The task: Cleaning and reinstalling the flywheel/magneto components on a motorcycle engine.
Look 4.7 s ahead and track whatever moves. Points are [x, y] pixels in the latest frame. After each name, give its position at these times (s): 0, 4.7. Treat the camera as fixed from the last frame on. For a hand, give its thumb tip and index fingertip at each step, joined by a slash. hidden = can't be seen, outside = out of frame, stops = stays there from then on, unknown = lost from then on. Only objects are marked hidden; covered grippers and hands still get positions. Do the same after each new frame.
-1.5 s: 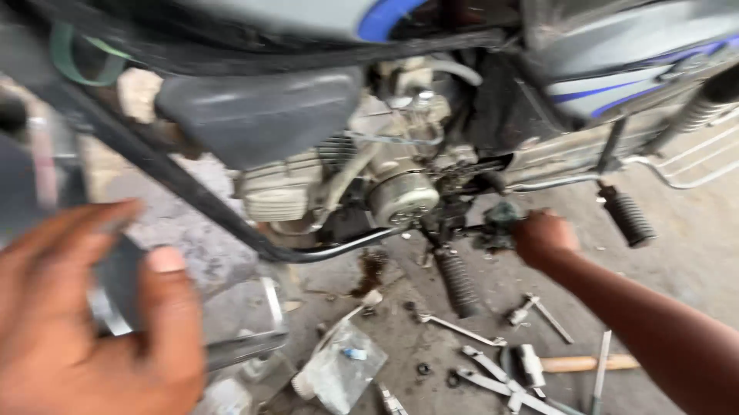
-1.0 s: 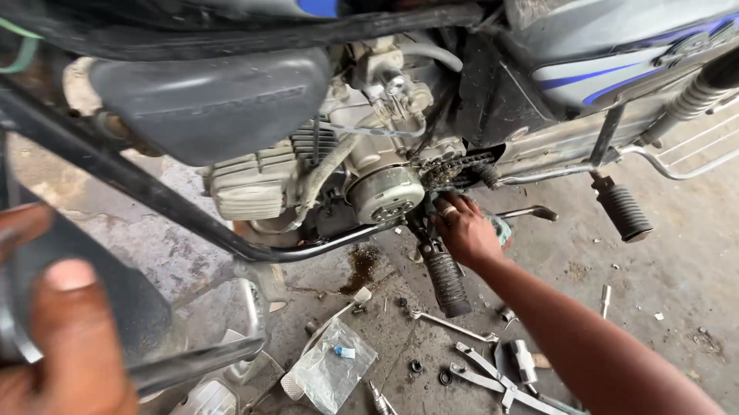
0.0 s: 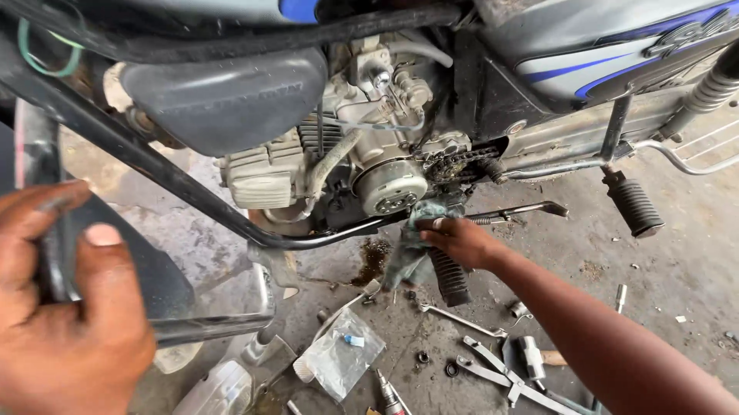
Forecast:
green rag: [413, 243] [457, 199]
left hand: [97, 246]/[80, 220] [83, 266]/[108, 269]
right hand: [434, 230]/[431, 231] [441, 217]/[442, 204]

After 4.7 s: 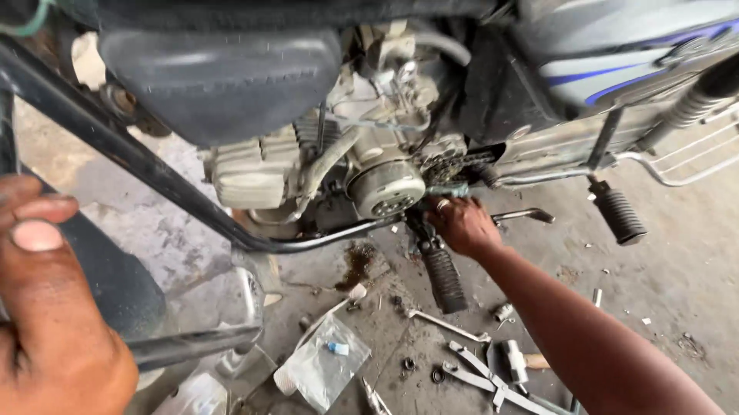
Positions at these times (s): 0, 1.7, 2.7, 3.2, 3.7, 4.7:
green rag: [451, 194] [548, 302] stops
pale grey cloth: hidden hidden outside [444, 349] [297, 369] [469, 393]
right hand: [432, 212]/[433, 198] [551, 209]/[555, 194] unknown

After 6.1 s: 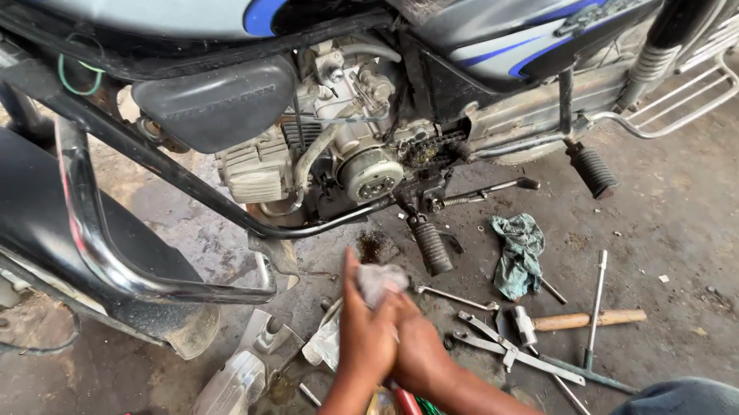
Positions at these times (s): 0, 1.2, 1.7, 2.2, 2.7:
pale grey cloth: [380, 284] [437, 275] [392, 227] [373, 293] [432, 295]
left hand: [391, 290]/[353, 252] [437, 337]/[431, 264] [387, 263]/[362, 219] [409, 263]/[393, 224] outside
right hand: [371, 335]/[364, 308] [433, 237]/[423, 261] [397, 235]/[392, 232] [370, 289]/[363, 239] [437, 286]/[433, 274]

